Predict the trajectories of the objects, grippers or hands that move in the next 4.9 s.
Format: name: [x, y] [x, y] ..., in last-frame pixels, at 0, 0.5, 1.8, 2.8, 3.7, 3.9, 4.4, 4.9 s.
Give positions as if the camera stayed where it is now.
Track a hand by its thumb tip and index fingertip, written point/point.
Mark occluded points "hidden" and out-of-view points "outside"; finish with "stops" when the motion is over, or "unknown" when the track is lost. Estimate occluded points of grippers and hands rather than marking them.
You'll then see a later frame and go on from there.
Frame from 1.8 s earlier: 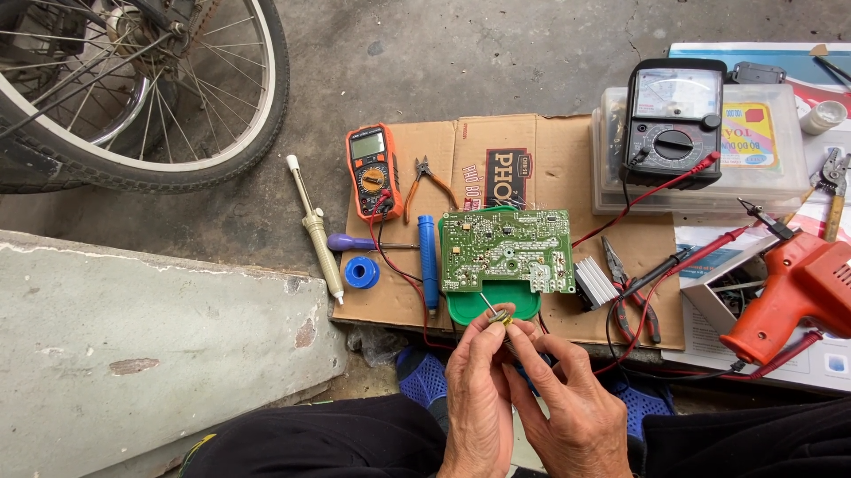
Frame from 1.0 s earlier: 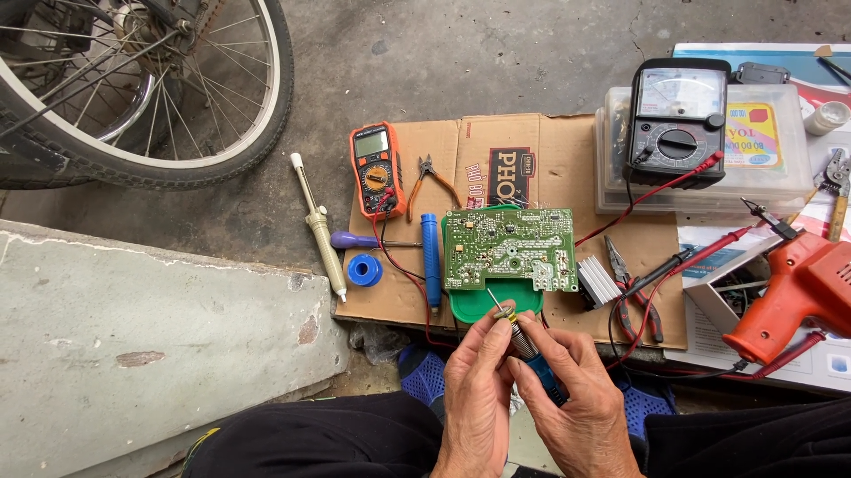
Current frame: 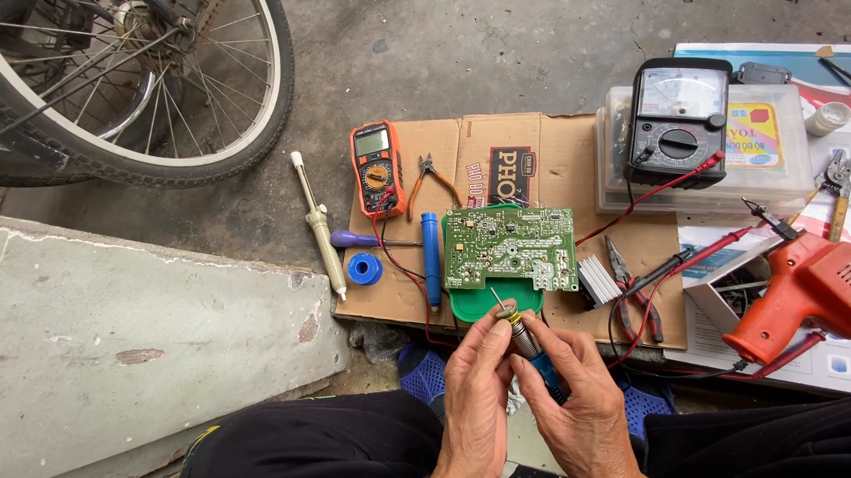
blue desoldering pump plunger with spring and yellow piston: [540, 362] [542, 359] hidden [603, 118] [579, 144] [577, 150] [596, 140] [588, 149]
crumpled white tissue: [515, 397] [515, 397] hidden [430, 96] [491, 133] [497, 147] [502, 141] [495, 133]
left hand: [505, 325]/[514, 302] [494, 322]/[510, 302] [459, 292]/[460, 287] [416, 98]/[428, 86] [436, 96]/[455, 125] [424, 106]/[474, 119] [426, 151]/[433, 135] [488, 150]/[505, 157]

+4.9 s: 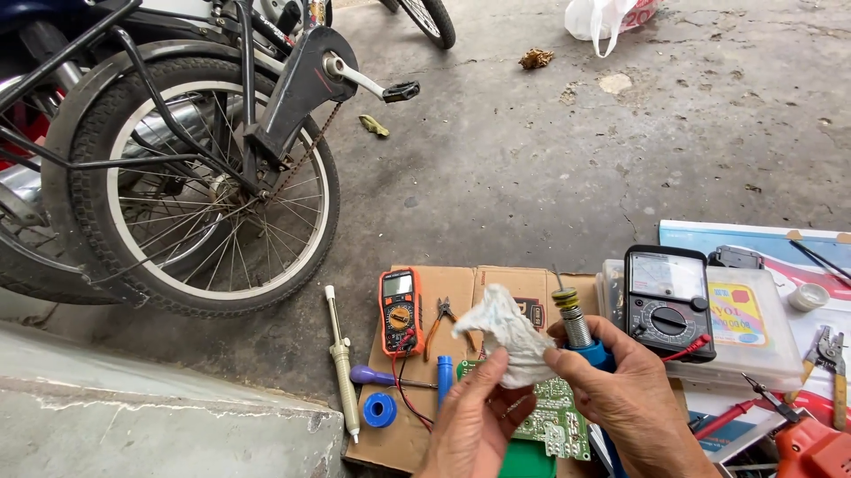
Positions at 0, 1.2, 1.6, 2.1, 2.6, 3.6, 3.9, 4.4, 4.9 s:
blue desoldering pump plunger with spring and yellow piston: [588, 356] [532, 385] [532, 390] [530, 390] [529, 396] [534, 387] [522, 388] [527, 392] [514, 402]
crumpled white tissue: [508, 337] [473, 327] [466, 323] [467, 319] [469, 321] [460, 320] [453, 326] [443, 331] [437, 325]
left hand: [502, 349]/[517, 349] [488, 340]/[487, 323] [477, 351]/[487, 341] [476, 351]/[488, 334] [475, 348]/[485, 334] [473, 347]/[473, 326] [472, 349]/[463, 328] [475, 352]/[472, 336] [464, 343]/[477, 339]
right hand: [545, 352]/[551, 334] [506, 387]/[512, 341] [507, 392]/[500, 349] [518, 383]/[497, 353] [528, 368]/[505, 352] [512, 391]/[522, 340] [507, 391]/[510, 347] [505, 402]/[503, 355] [519, 376]/[499, 344]

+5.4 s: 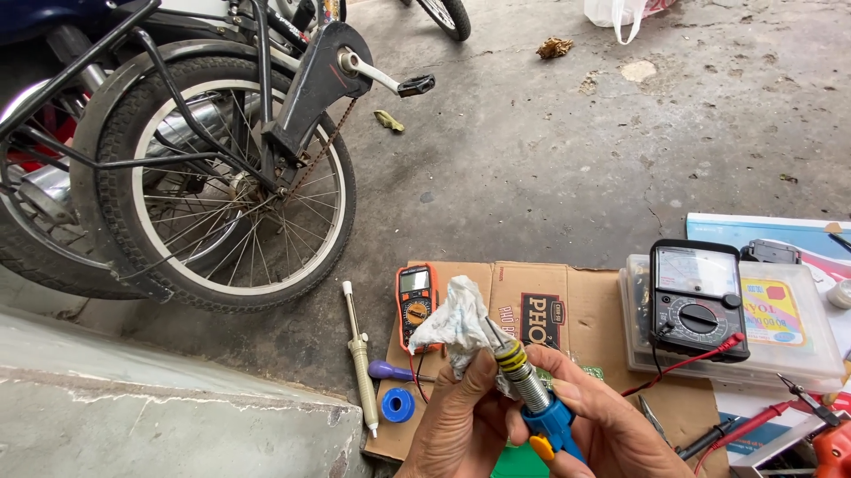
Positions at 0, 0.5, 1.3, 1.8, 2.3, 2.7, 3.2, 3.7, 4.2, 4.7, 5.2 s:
blue desoldering pump plunger with spring and yellow piston: [548, 418] [549, 400] [548, 394] [551, 398] [575, 394] [584, 393] [584, 391] [580, 406] [591, 403] [589, 395] [566, 396]
crumpled white tissue: [457, 323] [454, 330] [465, 328] [476, 329] [497, 336] [497, 336] [497, 337] [496, 345] [500, 351] [493, 345] [491, 348]
left hand: [487, 350]/[512, 353] [489, 358]/[487, 337] [498, 373]/[482, 323] [517, 377]/[464, 301] [531, 379]/[485, 306] [532, 374]/[490, 307] [535, 371]/[500, 323] [532, 389]/[491, 317] [537, 391]/[500, 332] [509, 362]/[500, 322] [496, 357]/[491, 322]
right hand: [556, 388]/[517, 356] [552, 401]/[532, 367] [554, 393]/[538, 368] [545, 381]/[515, 369] [553, 389]/[533, 356] [551, 385]/[552, 340] [547, 374]/[555, 335] [563, 398]/[537, 365] [553, 395]/[553, 357] [558, 392]/[562, 355] [562, 397]/[563, 353]

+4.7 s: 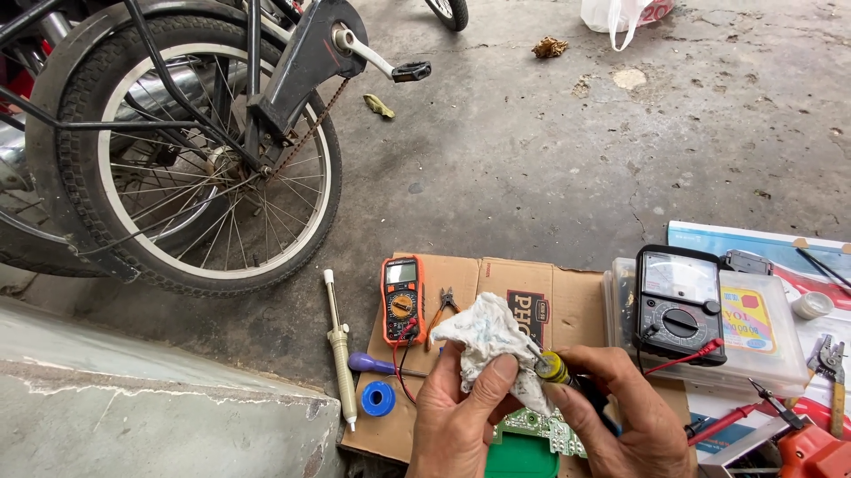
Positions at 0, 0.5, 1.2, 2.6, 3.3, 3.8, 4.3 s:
blue desoldering pump plunger with spring and yellow piston: [588, 396] [559, 396] [555, 403] [565, 399] [554, 404] [568, 403] [591, 441]
crumpled white tissue: [492, 343] [488, 345] [489, 346] [432, 326] [500, 350] [497, 370] [508, 409]
left hand: [510, 361]/[498, 320] [495, 355]/[487, 319] [496, 362]/[491, 323] [447, 341]/[445, 319] [490, 355]/[513, 330] [508, 384]/[517, 358] [524, 423]/[523, 398]
right hand: [556, 392]/[561, 355] [556, 396]/[558, 353] [545, 388]/[543, 359] [569, 388]/[570, 352] [542, 390]/[531, 364] [534, 401]/[524, 362] [548, 436]/[531, 394]

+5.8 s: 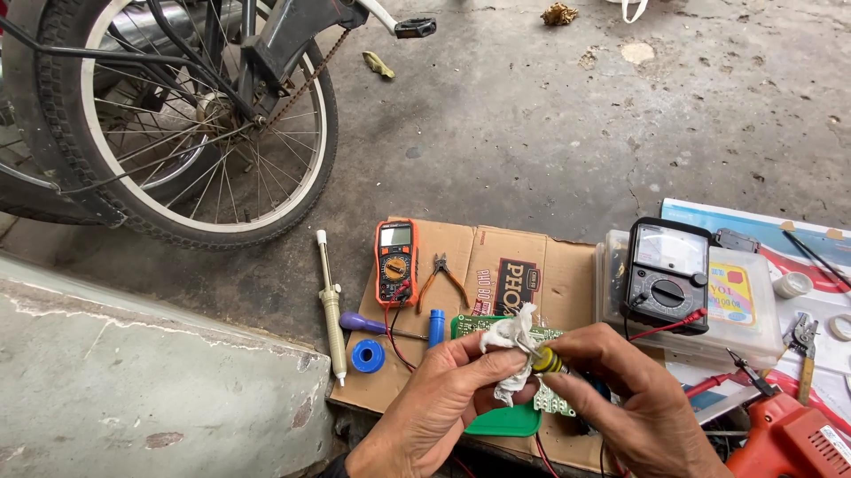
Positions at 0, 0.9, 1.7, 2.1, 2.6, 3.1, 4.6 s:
crumpled white tissue: [512, 349] [510, 342] [509, 356] [511, 363] [510, 356] [515, 366] [348, 244]
left hand: [522, 353]/[530, 344] [513, 348]/[520, 338] [520, 379]/[525, 366] [529, 383]/[531, 378] [524, 378]/[533, 371] [527, 386]/[535, 374] [340, 249]/[341, 241]
right hand: [552, 385]/[542, 357] [541, 372]/[544, 342] [543, 389]/[538, 357] [546, 402]/[541, 370] [556, 388]/[534, 377] [556, 394]/[544, 384] [603, 359]/[598, 351]

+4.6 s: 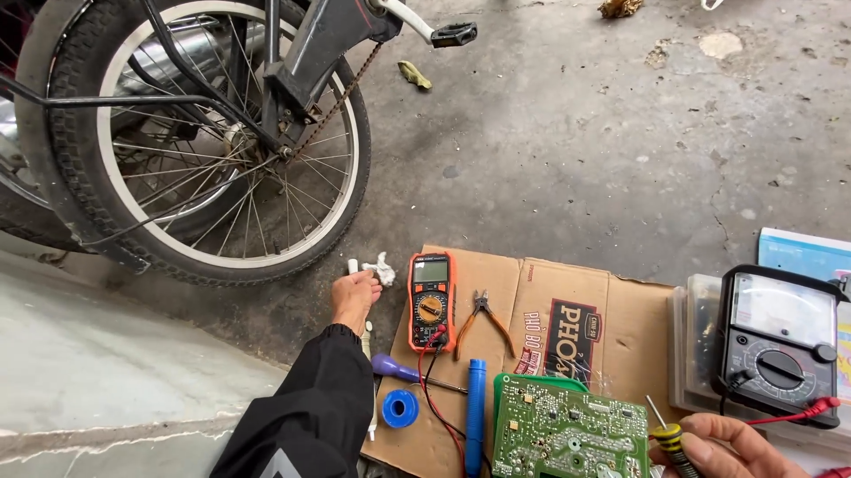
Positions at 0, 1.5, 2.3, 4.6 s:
blue desoldering pump plunger with spring and yellow piston: [689, 473] outside outside hidden
blue plastic pump barrel tube: hidden [447, 385] outside [496, 179]
left hand: [370, 282]/[371, 272] [463, 410]/[449, 396] outside [515, 183]/[488, 178]
right hand: [687, 448]/[680, 434] outside outside unknown

